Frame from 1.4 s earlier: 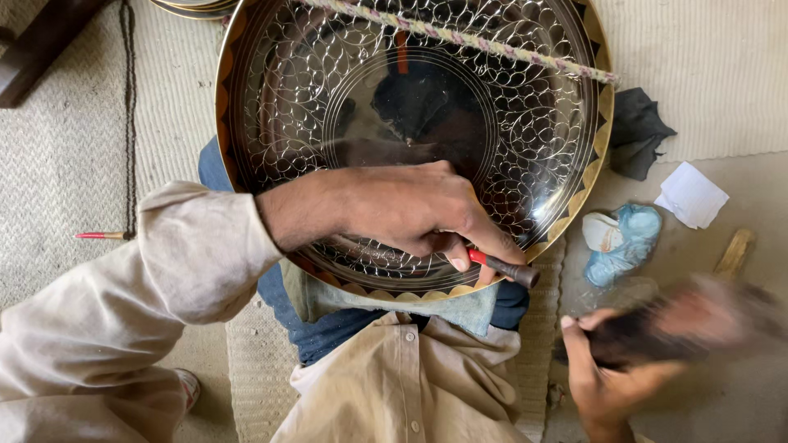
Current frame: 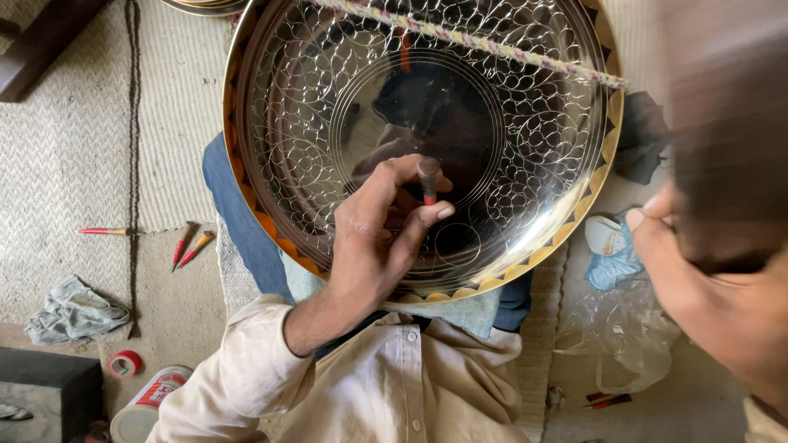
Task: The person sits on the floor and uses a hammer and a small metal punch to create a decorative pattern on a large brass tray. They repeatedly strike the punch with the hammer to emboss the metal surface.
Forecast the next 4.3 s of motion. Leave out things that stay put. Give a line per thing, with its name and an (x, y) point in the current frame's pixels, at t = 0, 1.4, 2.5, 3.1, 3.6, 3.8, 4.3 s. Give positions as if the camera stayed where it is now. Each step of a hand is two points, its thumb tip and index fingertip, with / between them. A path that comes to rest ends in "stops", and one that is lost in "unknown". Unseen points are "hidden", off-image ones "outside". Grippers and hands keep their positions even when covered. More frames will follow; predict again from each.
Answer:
dark wooden mallet: (729, 135) (689, 337) (574, 200) (698, 138) (490, 172) (497, 142) (514, 170)
metal punch with red band: (428, 182) (518, 268) (392, 180) (439, 190) (385, 198) (369, 193) (410, 195)
left hand: (445, 206)/(432, 173) (475, 254)/(541, 267) (414, 205)/(394, 151) (422, 211)/(446, 164) (402, 208)/(374, 170) (402, 205)/(363, 175) (424, 204)/(403, 170)
right hand: (637, 223)/(692, 136) (585, 319)/(710, 332) (601, 240)/(637, 188) (594, 225)/(612, 187) (614, 220)/(527, 141) (627, 174)/(561, 96) (623, 213)/(571, 124)

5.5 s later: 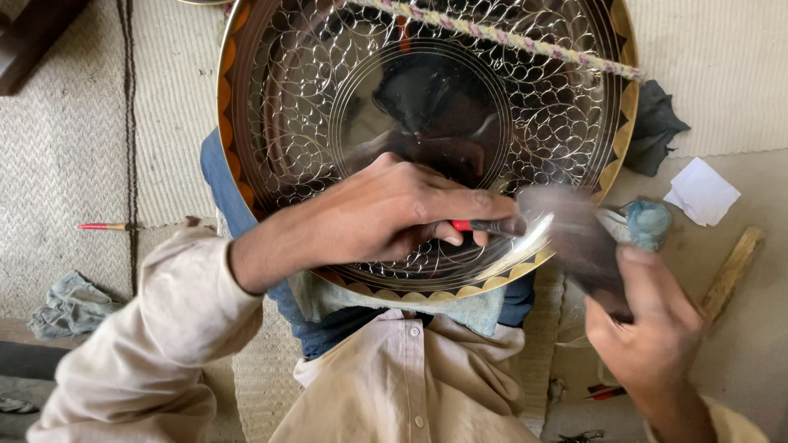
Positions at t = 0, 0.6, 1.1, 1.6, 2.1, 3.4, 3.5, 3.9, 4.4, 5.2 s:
dark wooden mallet: (579, 249) (563, 205) (562, 206) (541, 163) (548, 181) (628, 234) (659, 246) (720, 338) (652, 244) (634, 219)
metal punch with red band: (486, 225) (442, 188) (452, 204) (403, 180) (437, 196) (491, 179) (505, 184) (508, 187) (525, 212) (511, 206)
left hand: (426, 227)/(517, 202) (441, 210)/(456, 167) (430, 215)/(470, 173) (427, 200)/(403, 161) (438, 207)/(449, 165) (483, 205)/(503, 142) (490, 208)/(519, 155) (491, 210)/(525, 159) (497, 226)/(556, 189) (462, 217)/(527, 179)
right hand: (592, 280)/(669, 240) (601, 261)/(621, 191) (626, 250)/(659, 188) (639, 233)/(613, 144) (634, 242)/(642, 161) (534, 276)/(576, 256) (548, 282)/(596, 268) (643, 295)/(761, 299) (594, 291)/(656, 258) (604, 271)/(673, 223)

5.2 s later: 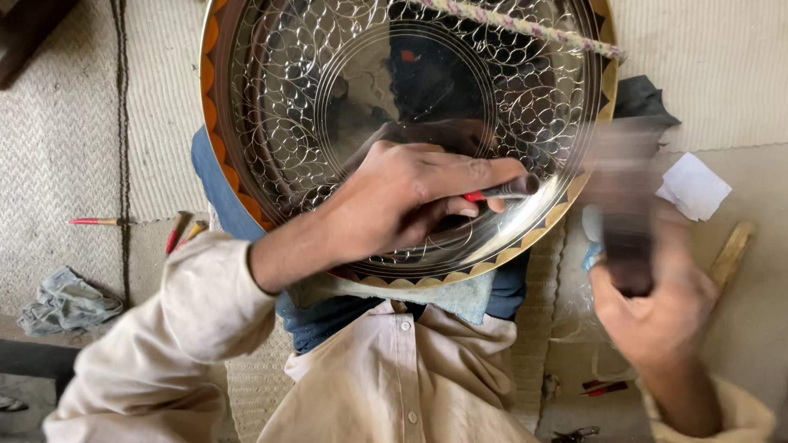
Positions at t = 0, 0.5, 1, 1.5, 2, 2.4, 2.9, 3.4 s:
dark wooden mallet: (625, 207) (573, 167) (576, 194) (680, 283) (618, 274) (634, 253) (656, 160) (621, 131)
metal punch with red band: (500, 191) (450, 163) (466, 186) (509, 233) (506, 213) (504, 221) (463, 185) (440, 172)
left hand: (453, 205)/(515, 162) (455, 191)/(463, 131) (462, 201)/(486, 154) (449, 229)/(537, 219) (443, 222)/(527, 187) (466, 229)/(529, 196) (448, 203)/(466, 153) (440, 197)/(440, 156)
right hand: (598, 261)/(663, 208) (628, 234)/(640, 144) (638, 254)/(662, 210) (575, 297)/(667, 270) (572, 294)/(656, 288) (589, 293)/(691, 249) (640, 256)/(647, 191) (652, 227)/(679, 169)

